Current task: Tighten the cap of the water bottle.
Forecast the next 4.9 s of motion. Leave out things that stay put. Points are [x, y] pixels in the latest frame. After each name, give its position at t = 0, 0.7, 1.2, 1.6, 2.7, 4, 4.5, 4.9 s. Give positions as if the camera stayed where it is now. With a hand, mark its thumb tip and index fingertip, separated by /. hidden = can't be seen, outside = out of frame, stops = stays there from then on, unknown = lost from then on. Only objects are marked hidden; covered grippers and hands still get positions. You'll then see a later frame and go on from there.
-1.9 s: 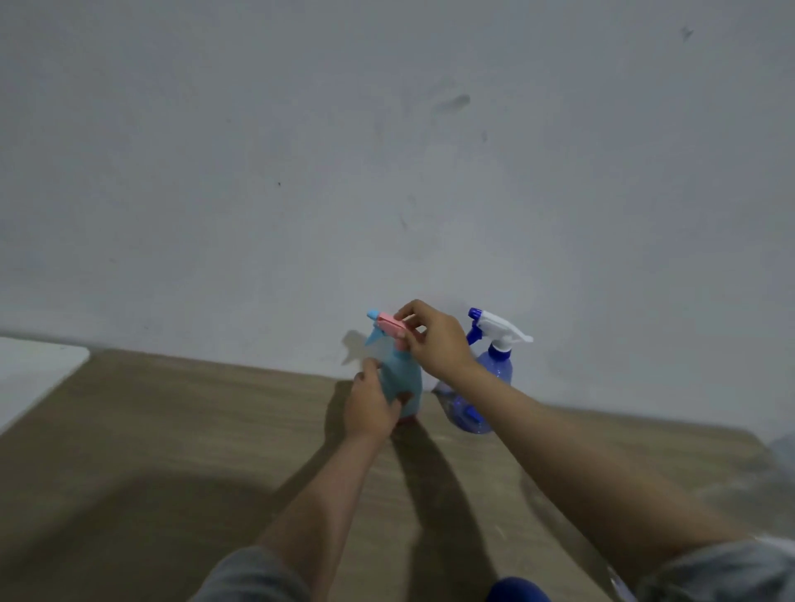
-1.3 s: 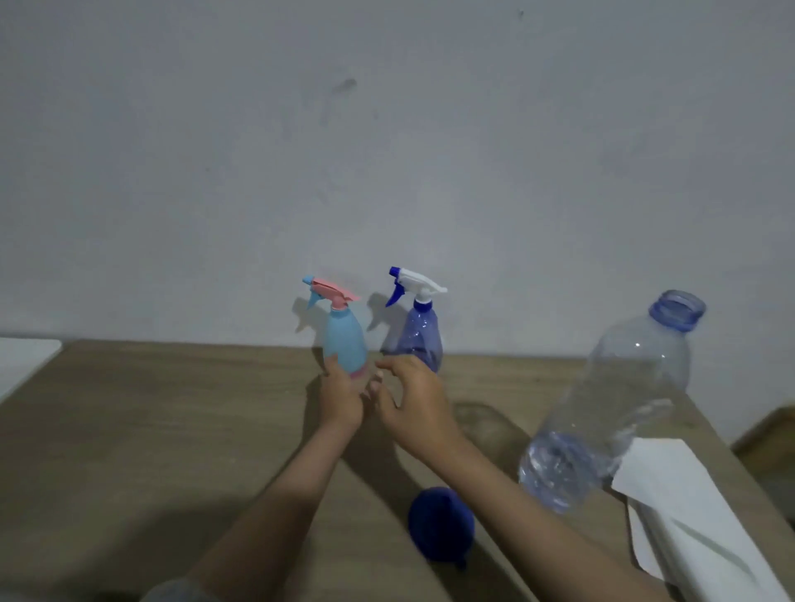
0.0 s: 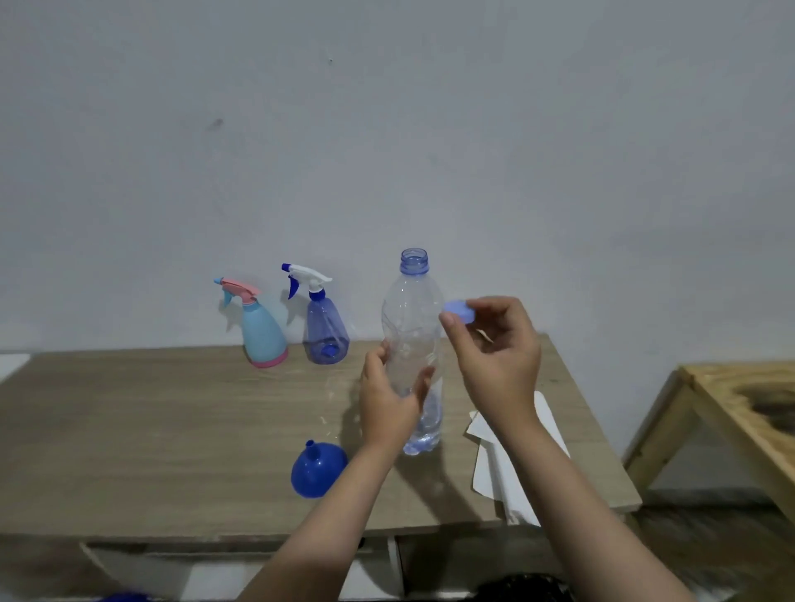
clear plastic water bottle: [414, 354] [413, 351] [415, 354] [413, 355] [411, 355] [425, 343] [441, 271] [439, 267]
blue bottle cap: [458, 312] [411, 253] [415, 257] [413, 257] [412, 260] [428, 256] [444, 190] [441, 198]
blue funnel: [319, 469] [319, 469] [319, 469] [319, 469] [319, 469] [325, 456] [375, 356] [384, 341]
left hand: [434, 367]/[396, 345] [433, 366]/[395, 346] [435, 366]/[400, 349] [433, 367]/[397, 349] [433, 368]/[394, 352] [343, 469]/[314, 437] [395, 361]/[368, 353] [402, 341]/[369, 341]
right hand: [446, 315]/[467, 308] [397, 254]/[406, 249] [401, 261]/[417, 247] [401, 259]/[402, 251] [394, 256]/[413, 252] [388, 419]/[427, 387] [413, 341]/[450, 311] [419, 330]/[449, 305]

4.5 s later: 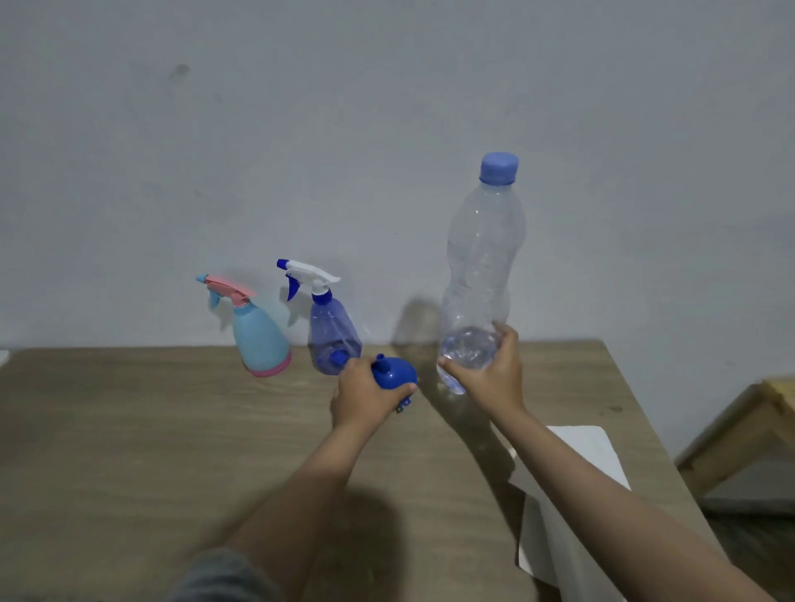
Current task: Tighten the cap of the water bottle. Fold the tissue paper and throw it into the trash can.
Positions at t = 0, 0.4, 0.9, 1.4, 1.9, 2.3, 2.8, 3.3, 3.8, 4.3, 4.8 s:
blue funnel: [393, 375] [403, 348] [402, 349] stops
white tissue sheet: [578, 484] [578, 484] [578, 484] [580, 492] [601, 526] [655, 515] [692, 514] [680, 485] [653, 515] [435, 434] [158, 422]
left hand: [418, 385]/[385, 370] [425, 349]/[386, 348] [430, 347]/[377, 342] [553, 503]/[564, 444] [602, 478]/[610, 475] [648, 413]/[647, 414] [688, 416]/[688, 399] [643, 378]/[650, 386] [585, 385]/[597, 389] [322, 401]/[337, 401] [53, 419]/[74, 417]
right hand: [441, 361]/[488, 323] [447, 340]/[485, 309] [473, 357]/[518, 332] [596, 555]/[609, 527] [644, 547]/[647, 539] [751, 484]/[750, 485] outside outside [770, 480]/[770, 491] [373, 482]/[369, 491] [57, 479]/[36, 489]

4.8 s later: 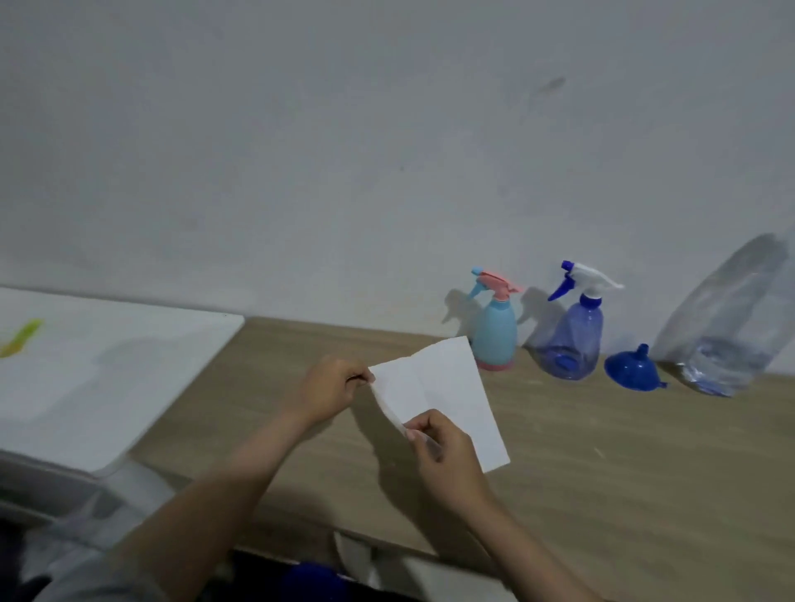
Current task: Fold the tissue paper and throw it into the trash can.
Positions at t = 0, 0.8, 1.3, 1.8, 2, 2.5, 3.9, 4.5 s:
white tissue sheet: [445, 397] [335, 446] [398, 433] [467, 422] [501, 430] [603, 454] [611, 537] [441, 497]
left hand: [358, 380]/[370, 381] [313, 450]/[306, 407] [386, 432]/[385, 392] [456, 419]/[458, 380] [492, 428]/[493, 387] [593, 453]/[592, 406] [586, 562]/[598, 502] [415, 532]/[424, 475]
right hand: [408, 432]/[404, 438] [321, 429]/[326, 399] [401, 420]/[409, 387] [470, 410]/[483, 381] [505, 417]/[520, 387] [609, 442]/[618, 409] [616, 553]/[637, 513] [430, 527]/[446, 499]

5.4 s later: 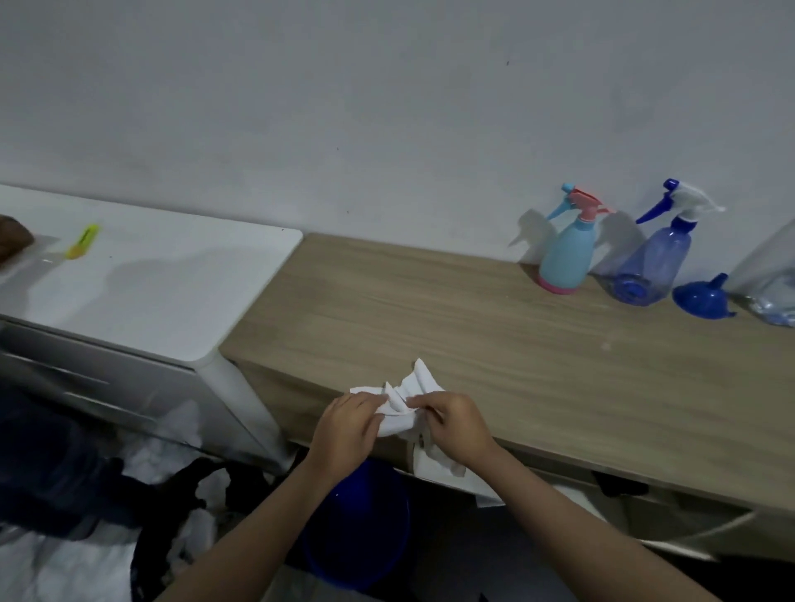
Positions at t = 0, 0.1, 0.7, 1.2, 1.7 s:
white tissue sheet: [401, 400] [413, 410] [719, 490] outside outside
left hand: [379, 415]/[385, 402] [402, 412]/[406, 391] [719, 489]/[713, 488] outside outside
right hand: [428, 408]/[408, 401] [446, 408]/[424, 402] [743, 461]/[754, 444] outside outside

